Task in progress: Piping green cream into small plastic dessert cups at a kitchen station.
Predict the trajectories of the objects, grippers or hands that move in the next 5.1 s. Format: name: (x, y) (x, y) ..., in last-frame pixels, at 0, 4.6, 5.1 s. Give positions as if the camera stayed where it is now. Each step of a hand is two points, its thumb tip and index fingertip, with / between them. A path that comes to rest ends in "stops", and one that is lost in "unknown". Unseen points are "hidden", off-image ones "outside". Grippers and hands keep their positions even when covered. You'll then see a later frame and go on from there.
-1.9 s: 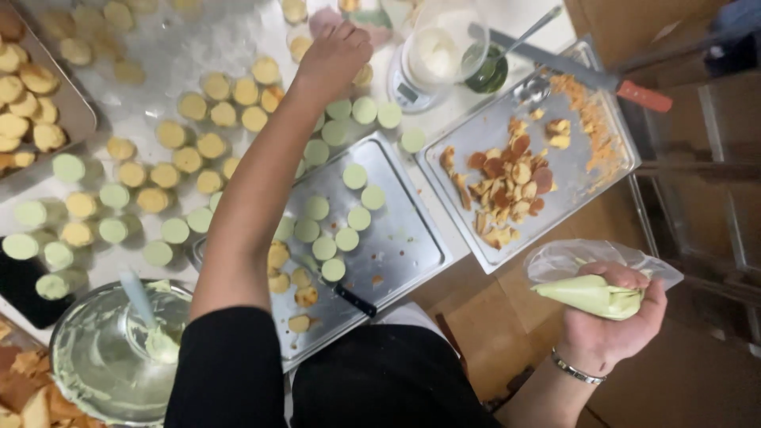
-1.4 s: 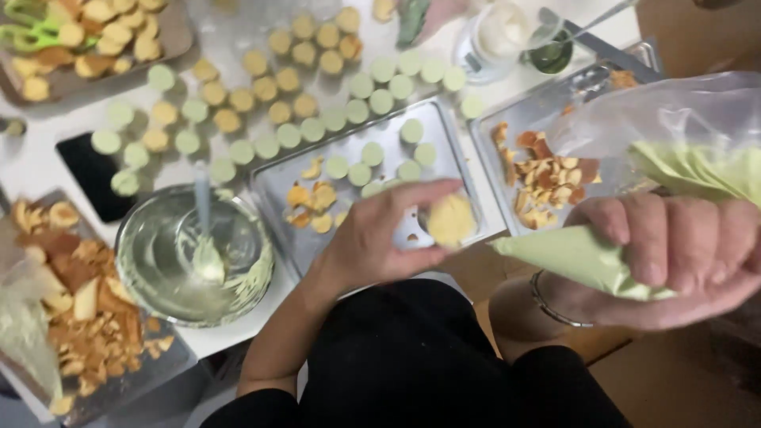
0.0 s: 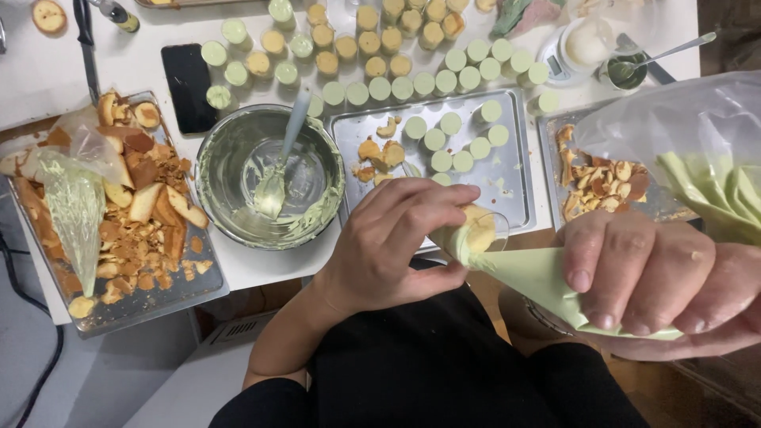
small clear plastic dessert cup: (473, 231) (266, 255) (276, 255)
left hand: (463, 259)/(452, 217) (281, 249)/(255, 253) (284, 247)/(259, 252)

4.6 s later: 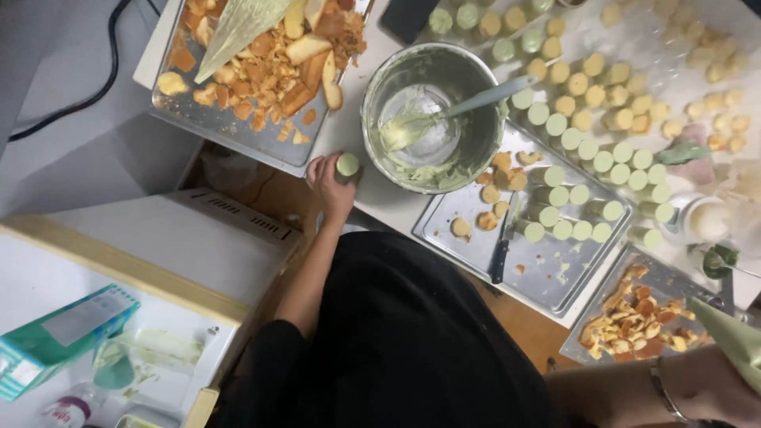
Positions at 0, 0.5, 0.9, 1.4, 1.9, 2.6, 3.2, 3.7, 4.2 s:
piping bag filled with green cream: hidden hidden hidden (730, 339) (738, 348) (744, 347) (743, 344) (742, 343) (755, 349)

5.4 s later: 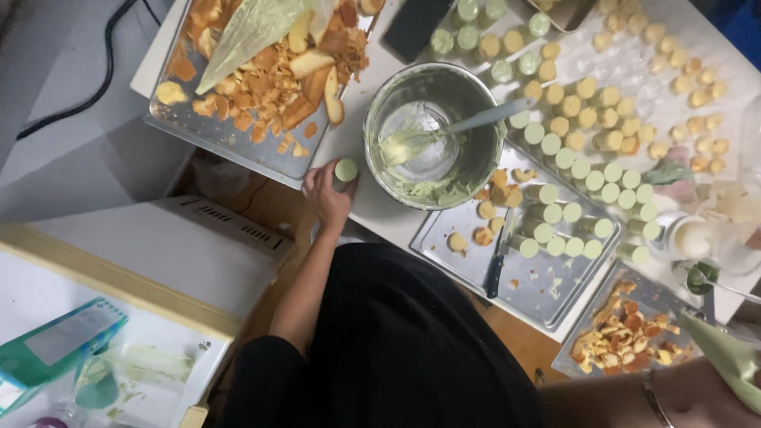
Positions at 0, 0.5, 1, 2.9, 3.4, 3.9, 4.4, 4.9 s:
piping bag filled with green cream: hidden hidden (717, 349) hidden (689, 353) (686, 351) (682, 345) (681, 345)

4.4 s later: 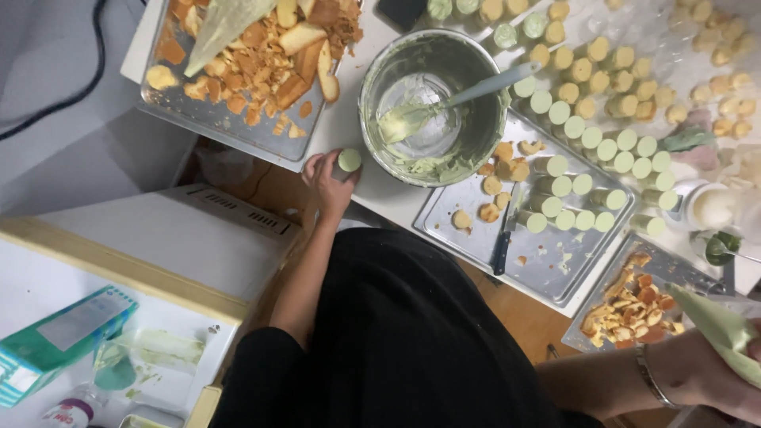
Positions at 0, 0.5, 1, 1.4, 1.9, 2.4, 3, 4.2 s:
piping bag filled with green cream: (719, 325) (718, 325) (717, 327) (715, 328) (719, 330) (720, 323) (720, 321) (696, 324)
small clear plastic dessert cup: (348, 162) (350, 160) (347, 157) (345, 157) (344, 158) (339, 154) (420, 188) (553, 148)
left hand: (360, 168)/(342, 151) (362, 168)/(341, 151) (358, 168)/(341, 146) (359, 165)/(340, 148) (358, 165)/(337, 149) (354, 157)/(330, 140) (421, 187)/(401, 146) (504, 172)/(575, 119)

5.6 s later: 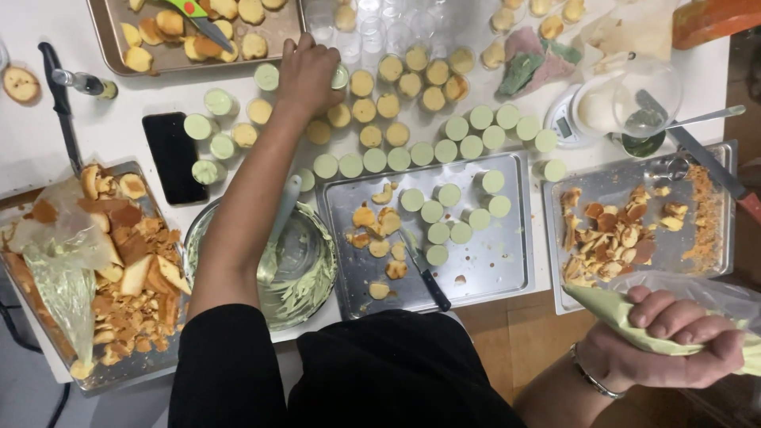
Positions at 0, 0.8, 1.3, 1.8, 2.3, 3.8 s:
piping bag filled with green cream: (654, 321) (646, 307) (648, 312) (652, 316) (654, 317) (595, 333)
small clear plastic dessert cup: (338, 78) hidden hidden (350, 88) stops
left hand: (336, 93)/(331, 68) (349, 85)/(359, 58) (388, 78)/(395, 51) (418, 76)/(430, 50) (463, 80)/(474, 67) (583, 376)/(624, 326)
right hand: (737, 341)/(678, 343) (729, 320)/(668, 327) (725, 325)/(669, 331) (709, 324)/(660, 331) (704, 320)/(655, 329) (672, 320)/(633, 245)

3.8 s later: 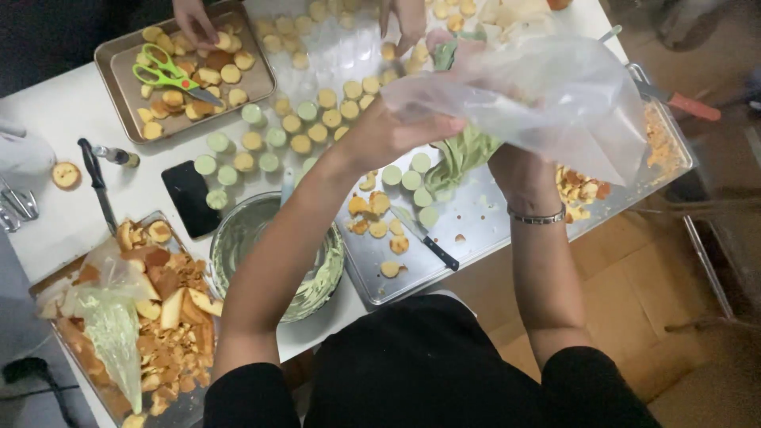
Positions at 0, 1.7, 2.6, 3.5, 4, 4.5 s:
piping bag filled with green cream: (487, 131) (460, 115) (409, 119) (445, 103) (437, 107) (437, 106)
left hand: (459, 123)/(473, 86) (511, 34)/(498, 24) (454, 20)/(444, 27) (480, 46)/(441, 17) (509, 31)/(486, 19) (490, 34)/(464, 28)
right hand: (536, 103)/(496, 81) (462, 132)/(453, 134) (443, 150)/(437, 137) (484, 63)/(481, 54) (445, 88)/(436, 85) (438, 134)/(427, 131)

